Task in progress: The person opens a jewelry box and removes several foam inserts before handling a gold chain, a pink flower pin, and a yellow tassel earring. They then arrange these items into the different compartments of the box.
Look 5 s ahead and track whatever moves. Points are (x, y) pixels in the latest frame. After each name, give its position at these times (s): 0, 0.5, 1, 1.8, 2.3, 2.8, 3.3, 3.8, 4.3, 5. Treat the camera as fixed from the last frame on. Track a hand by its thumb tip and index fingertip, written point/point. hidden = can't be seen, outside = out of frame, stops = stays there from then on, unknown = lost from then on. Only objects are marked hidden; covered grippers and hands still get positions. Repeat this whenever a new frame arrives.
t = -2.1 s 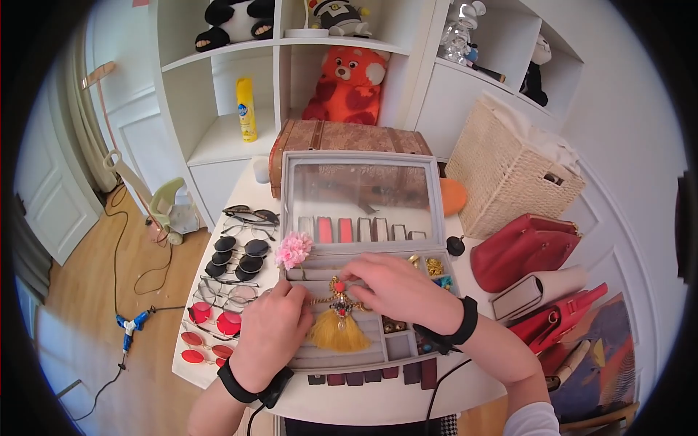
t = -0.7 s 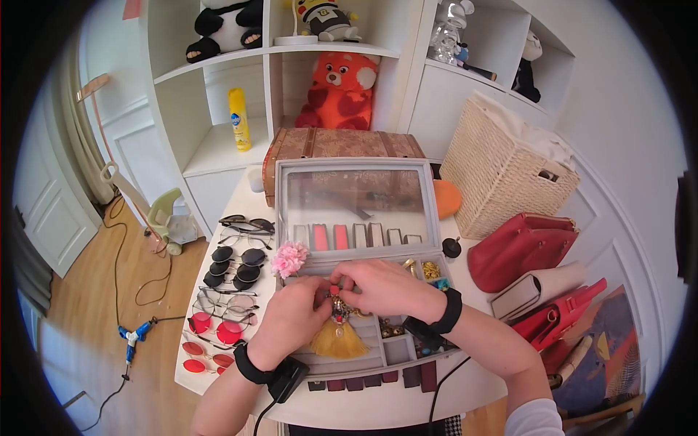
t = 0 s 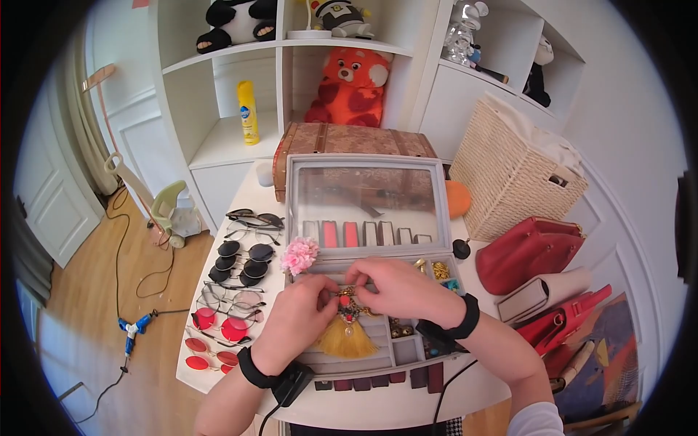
left hand: (336, 301)/(333, 290) (335, 298)/(331, 292) (336, 302)/(331, 296) (333, 299)/(331, 290) (331, 298)/(330, 289) (325, 306)/(321, 297) (320, 310)/(314, 306) (318, 309)/(315, 304) (315, 313)/(307, 308) (319, 299)/(316, 295)
right hand: (359, 293)/(353, 282) (353, 293)/(358, 289) (351, 290)/(352, 283) (361, 279)/(356, 275) (358, 286)/(352, 282) (376, 311)/(372, 298) (377, 312)/(380, 297) (360, 292)/(344, 282) (358, 290)/(345, 280) (360, 287)/(348, 276)

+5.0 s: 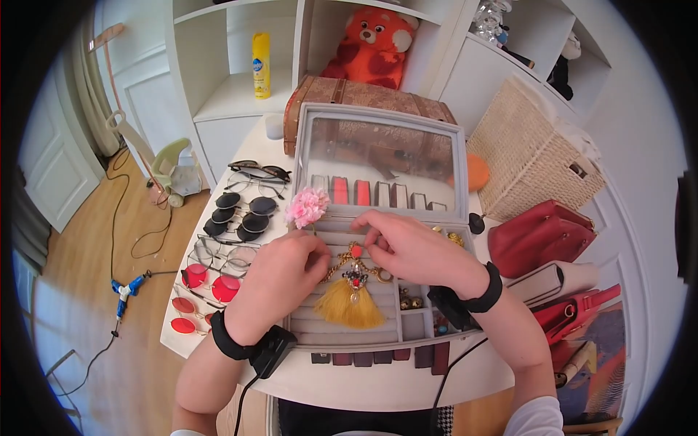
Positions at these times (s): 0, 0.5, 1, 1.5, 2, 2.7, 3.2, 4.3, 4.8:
gold chain with red charm: (353, 257) (354, 253) (374, 260) (443, 235) (457, 198) (438, 222) (408, 206) (487, 209) (466, 189)
left hand: (325, 259)/(321, 254) (340, 265)/(340, 253) (351, 259)/(347, 250) (436, 215)/(432, 208) (476, 172)/(476, 163) (435, 209)/(442, 182) (376, 203)/(379, 192) (478, 229)/(452, 229) (499, 215)/(481, 208)
right hand: (372, 249)/(359, 236) (367, 255)/(364, 240) (394, 238)/(399, 226) (470, 218)/(455, 206) (468, 230)/(444, 220) (424, 279)/(429, 261) (449, 239)/(452, 230) (513, 171)/(504, 178) (505, 179)/(501, 174)

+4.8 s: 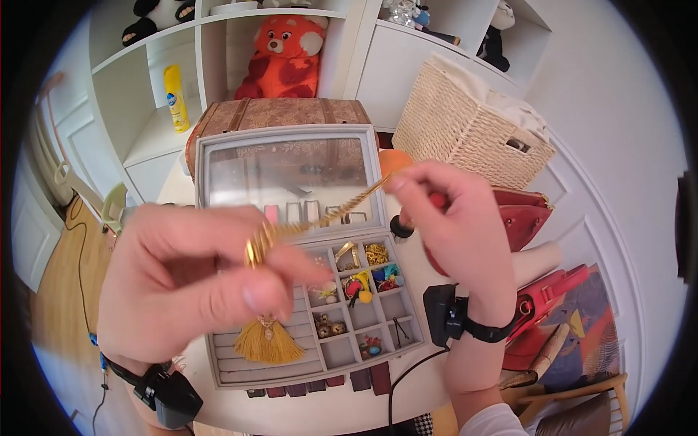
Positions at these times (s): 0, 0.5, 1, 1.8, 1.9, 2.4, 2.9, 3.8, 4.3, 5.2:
gold chain with red charm: (316, 222) (281, 269) (335, 263) (332, 244) (328, 239) (318, 215) (310, 228) (330, 218) (319, 237) (315, 201)
left hand: (287, 285)/(308, 257) (249, 199)/(260, 174) (309, 272)/(323, 271) (323, 269)/(339, 257) (314, 259)/(330, 251) (307, 233)/(325, 221) (306, 241)/(301, 239) (319, 227)/(328, 222) (317, 253)/(325, 239) (306, 217)/(304, 184)
right hand: (396, 186)/(395, 179) (351, 289)/(353, 278) (353, 270)/(363, 256) (354, 242)/(357, 230) (349, 247)/(352, 235) (334, 249)/(337, 232) (329, 251)/(334, 239) (377, 235)/(359, 183) (319, 283)/(302, 171) (327, 218)/(324, 186)

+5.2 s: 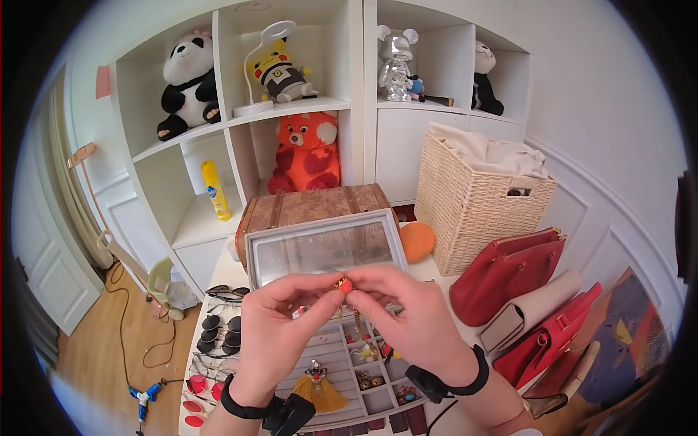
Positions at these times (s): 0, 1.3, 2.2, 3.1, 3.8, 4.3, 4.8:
gold chain with red charm: (344, 287) (343, 296) (343, 311) (342, 314) (351, 320) (334, 306) (330, 302)
left hand: (338, 298)/(335, 275) (340, 300)/(340, 274) (326, 312)/(324, 298) (337, 320)/(328, 302) (343, 330)/(341, 283) (329, 310)/(330, 270) (339, 306)/(335, 275)
right hand: (352, 298)/(348, 276) (351, 290)/(347, 284) (350, 321)/(352, 306) (360, 325)/(360, 312) (359, 310)/(358, 297) (349, 320)/(338, 299) (351, 312)/(339, 291)

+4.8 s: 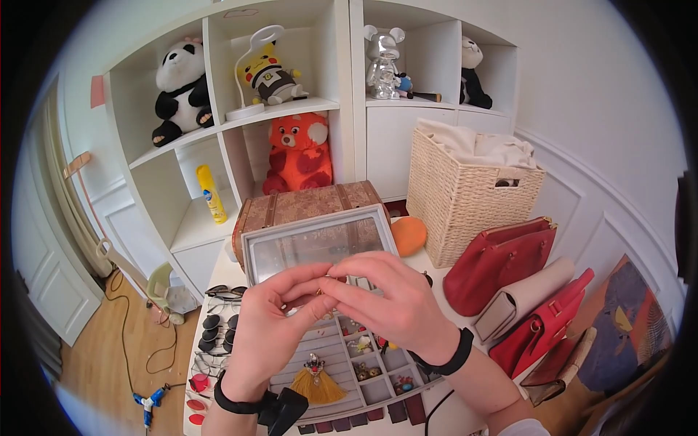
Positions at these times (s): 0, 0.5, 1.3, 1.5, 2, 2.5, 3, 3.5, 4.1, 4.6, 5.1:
gold chain with red charm: (323, 292) (324, 290) (330, 289) (330, 289) (330, 285) (328, 284) (317, 274) (321, 277) (329, 277) (323, 273) (329, 289)
left hand: (331, 296)/(327, 267) (319, 298)/(318, 274) (327, 300)/(321, 287) (327, 298)/(320, 288) (326, 291)/(324, 281) (329, 292)/(325, 282) (296, 275)/(300, 274) (315, 274)/(311, 273) (316, 279)/(319, 276) (321, 277)/(319, 276) (323, 284)/(317, 280)
right hand: (343, 301)/(330, 281) (339, 296)/(333, 279) (342, 294)/(338, 279) (341, 293)/(337, 277) (341, 292)/(336, 276) (340, 285)/(332, 274) (336, 291)/(339, 271) (335, 295)/(335, 287) (343, 284)/(347, 278) (350, 312)/(337, 290) (347, 298)/(334, 280)

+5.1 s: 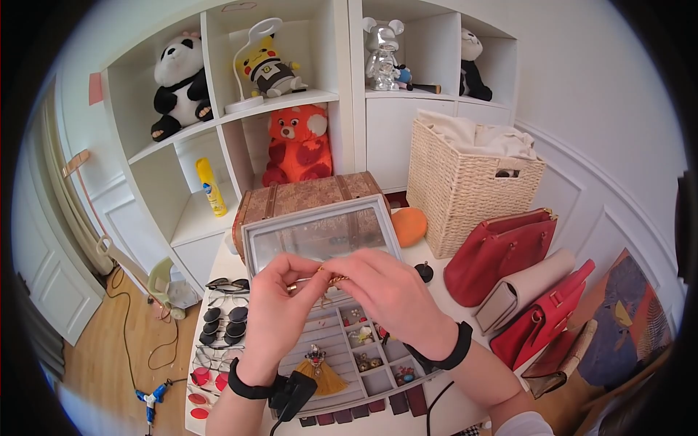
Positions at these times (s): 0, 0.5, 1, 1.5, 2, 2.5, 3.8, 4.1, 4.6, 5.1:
gold chain with red charm: (329, 278) (331, 283) (337, 277) (342, 281) (337, 277) (334, 274) (338, 274) (325, 297) (314, 346) (311, 339)
left hand: (323, 273)/(317, 270) (326, 277)/(328, 275) (328, 279)/(334, 270) (339, 286)/(337, 274) (333, 284)/(330, 272) (329, 276)/(329, 270) (333, 280)/(332, 270) (314, 302)/(316, 297) (309, 344)/(306, 346) (304, 340)/(302, 338)
right hand: (347, 287)/(335, 268) (341, 288)/(338, 271) (344, 281)/(345, 269) (345, 271)/(343, 269) (347, 264)/(341, 260) (345, 269)/(337, 257) (347, 279)/(341, 261) (332, 297)/(328, 287) (315, 340)/(318, 338) (312, 333)/(315, 332)

